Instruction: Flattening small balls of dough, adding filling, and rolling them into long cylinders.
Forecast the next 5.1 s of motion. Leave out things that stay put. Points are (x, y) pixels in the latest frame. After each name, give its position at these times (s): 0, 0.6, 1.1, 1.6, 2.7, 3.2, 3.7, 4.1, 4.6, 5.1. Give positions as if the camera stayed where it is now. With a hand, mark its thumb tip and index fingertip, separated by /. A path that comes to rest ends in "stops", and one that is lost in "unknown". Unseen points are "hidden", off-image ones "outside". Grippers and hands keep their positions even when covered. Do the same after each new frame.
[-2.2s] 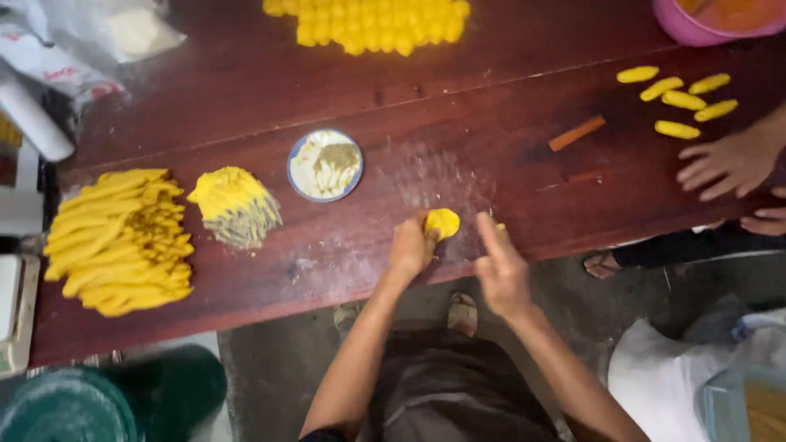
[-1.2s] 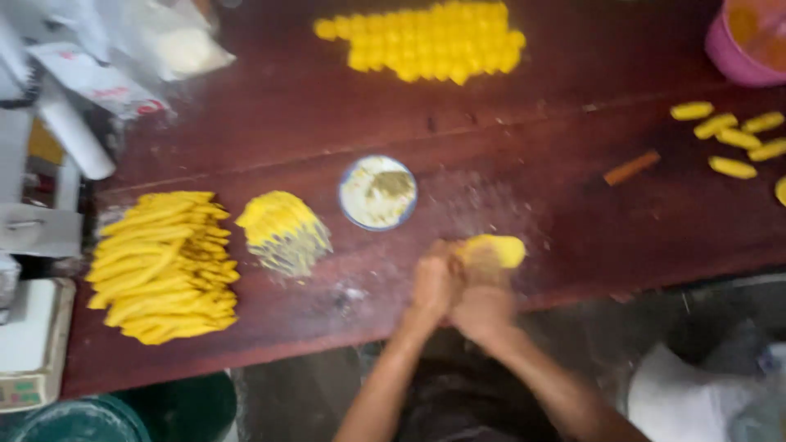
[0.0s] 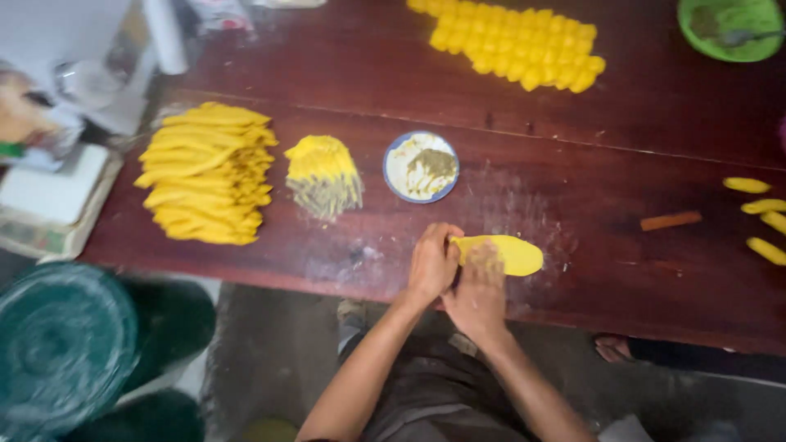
yellow dough piece: (497, 254) (480, 257) (476, 242) (476, 242) (476, 242) (475, 250) (483, 249) (480, 255) (483, 250) (459, 259)
left hand: (452, 246)/(458, 237) (357, 260)/(358, 246) (258, 269)/(265, 260) (290, 257)/(297, 247) (399, 275)/(404, 262) (438, 239)/(443, 226) (440, 254)/(440, 252) (472, 258)/(483, 212) (469, 263)/(471, 230) (457, 262)/(460, 221)
right hand: (443, 285)/(473, 247) (433, 291)/(448, 259) (396, 179)/(406, 161) (406, 212)/(404, 206) (489, 299)/(503, 262) (505, 253)/(510, 238) (513, 268)/(517, 266) (479, 259)/(497, 201) (474, 281)/(484, 238) (457, 266)/(465, 213)

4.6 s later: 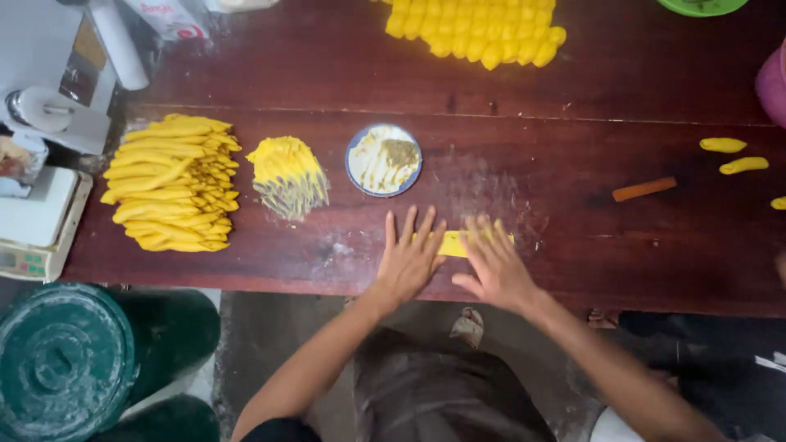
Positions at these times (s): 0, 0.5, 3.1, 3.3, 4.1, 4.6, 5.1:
yellow dough piece: (457, 243) (433, 254) hidden hidden hidden hidden hidden
right hand: (452, 274)/(458, 231) (433, 260)/(437, 205) (440, 397)/(455, 396) outside outside outside (413, 423)/(426, 404)

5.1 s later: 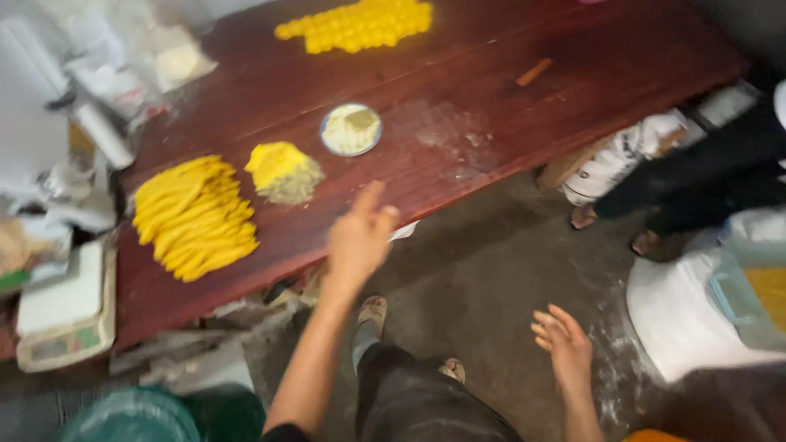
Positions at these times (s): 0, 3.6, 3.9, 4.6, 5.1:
right hand: (555, 324)/(554, 309) (437, 253)/(439, 247) (435, 256)/(438, 251) (455, 203)/(452, 199) (465, 135)/(460, 133)

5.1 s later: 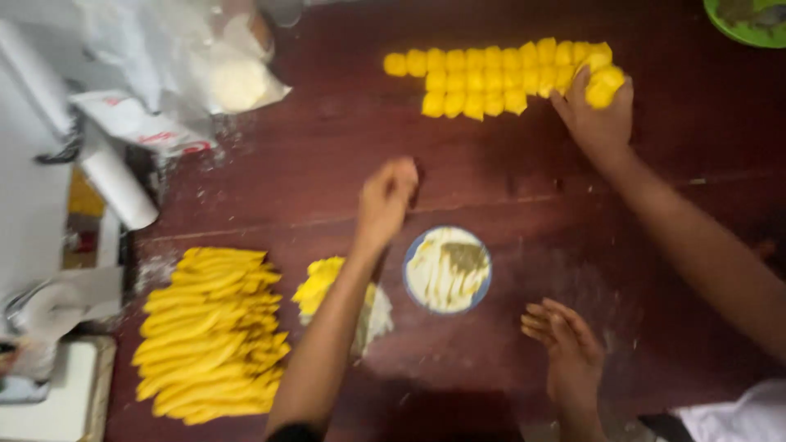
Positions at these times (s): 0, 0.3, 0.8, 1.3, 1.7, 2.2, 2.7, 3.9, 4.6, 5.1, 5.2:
yellow dough piece: (432, 106) (433, 97) (478, 326) (468, 407) (530, 402) outside outside (534, 324) (559, 352) (548, 360) (540, 354)
left hand: (407, 182)/(409, 171) (439, 111)/(419, 79) (473, 336)/(481, 307) (448, 365)/(453, 398) (486, 352)/(506, 391) outside outside (496, 338)/(509, 327) (510, 373)/(522, 357) (478, 366)/(473, 338) (465, 387)/(462, 358)
right hand: (555, 321)/(547, 304) (601, 296)/(587, 283) (485, 342)/(483, 313) (461, 412)/(474, 397) (525, 383)/(523, 377) (352, 411)/(332, 360) (361, 391)/(348, 356) (537, 356)/(564, 316) (509, 367)/(536, 330) (490, 385)/(501, 346) (541, 371)/(555, 334)

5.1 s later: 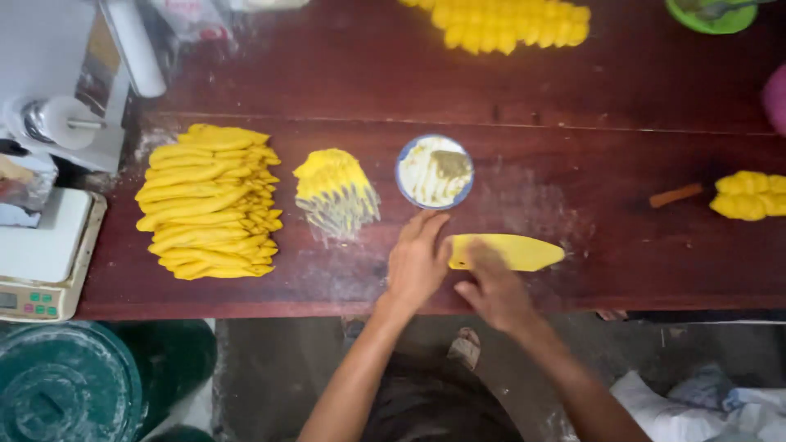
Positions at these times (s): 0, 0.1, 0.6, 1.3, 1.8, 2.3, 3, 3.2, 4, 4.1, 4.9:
yellow dough piece: (504, 253) (497, 255) (494, 251) (494, 251) (494, 251) (494, 251) (494, 259) (491, 253) (487, 251) (483, 255) (480, 259)
left hand: (445, 244)/(444, 220) (433, 261)/(433, 236) (349, 323)/(340, 306) (275, 308)/(269, 291) (361, 327)/(356, 307) (401, 302)/(399, 284) (460, 253)/(452, 236) (454, 244)/(444, 237) (484, 256)/(484, 200) (487, 249)/(479, 195) (482, 263)/(479, 202)
right hand: (453, 281)/(466, 250) (497, 276)/(512, 243) (510, 302)/(521, 276) (424, 221)/(417, 206) (463, 250)/(453, 246) (499, 275)/(510, 242) (514, 252)/(521, 243) (508, 247)/(515, 239) (486, 257)/(502, 193) (485, 250)/(498, 192) (480, 257)/(484, 201)

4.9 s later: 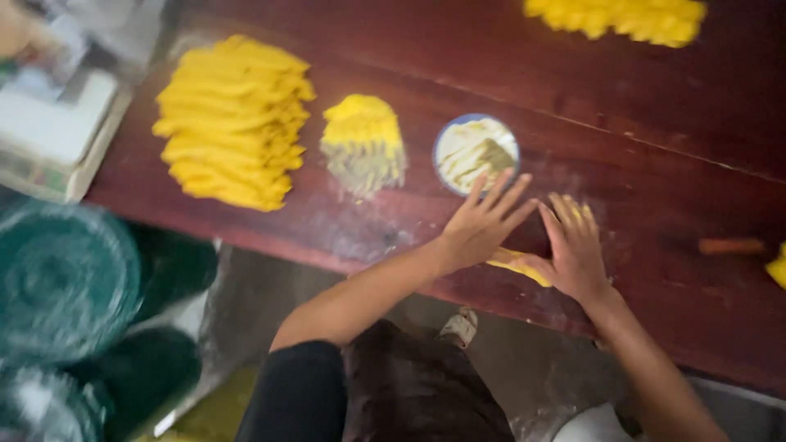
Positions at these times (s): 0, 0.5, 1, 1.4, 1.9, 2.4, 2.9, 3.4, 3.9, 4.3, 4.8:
yellow dough piece: (513, 263) (525, 232) (521, 252) (272, 26) (286, 48) stops
yellow dough piece: (540, 5) (540, 5) (540, 5) (540, 5) (540, 5) outside (493, 220) (389, 231) (345, 345) (322, 332) (434, 253)
left hand: (515, 268)/(535, 203) (510, 256)/(522, 220) (484, 248)/(488, 239) (204, 10)/outside (347, 24)/(362, 1) (561, 12)/outside (480, 212)/(486, 221) (370, 199)/(372, 223) (314, 332)/(325, 353) (295, 328)/(311, 342) (423, 246)/(426, 258)
right hand: (515, 262)/(541, 204) (522, 268)/(538, 231) (548, 265)/(548, 250) (274, 31)/(267, 8) (557, 170)/(570, 152) (678, 248)/(681, 234) (500, 225)/(508, 217) (432, 206)/(429, 209) (386, 201)/(386, 158) (383, 187)/(378, 152) (511, 264)/(511, 216)

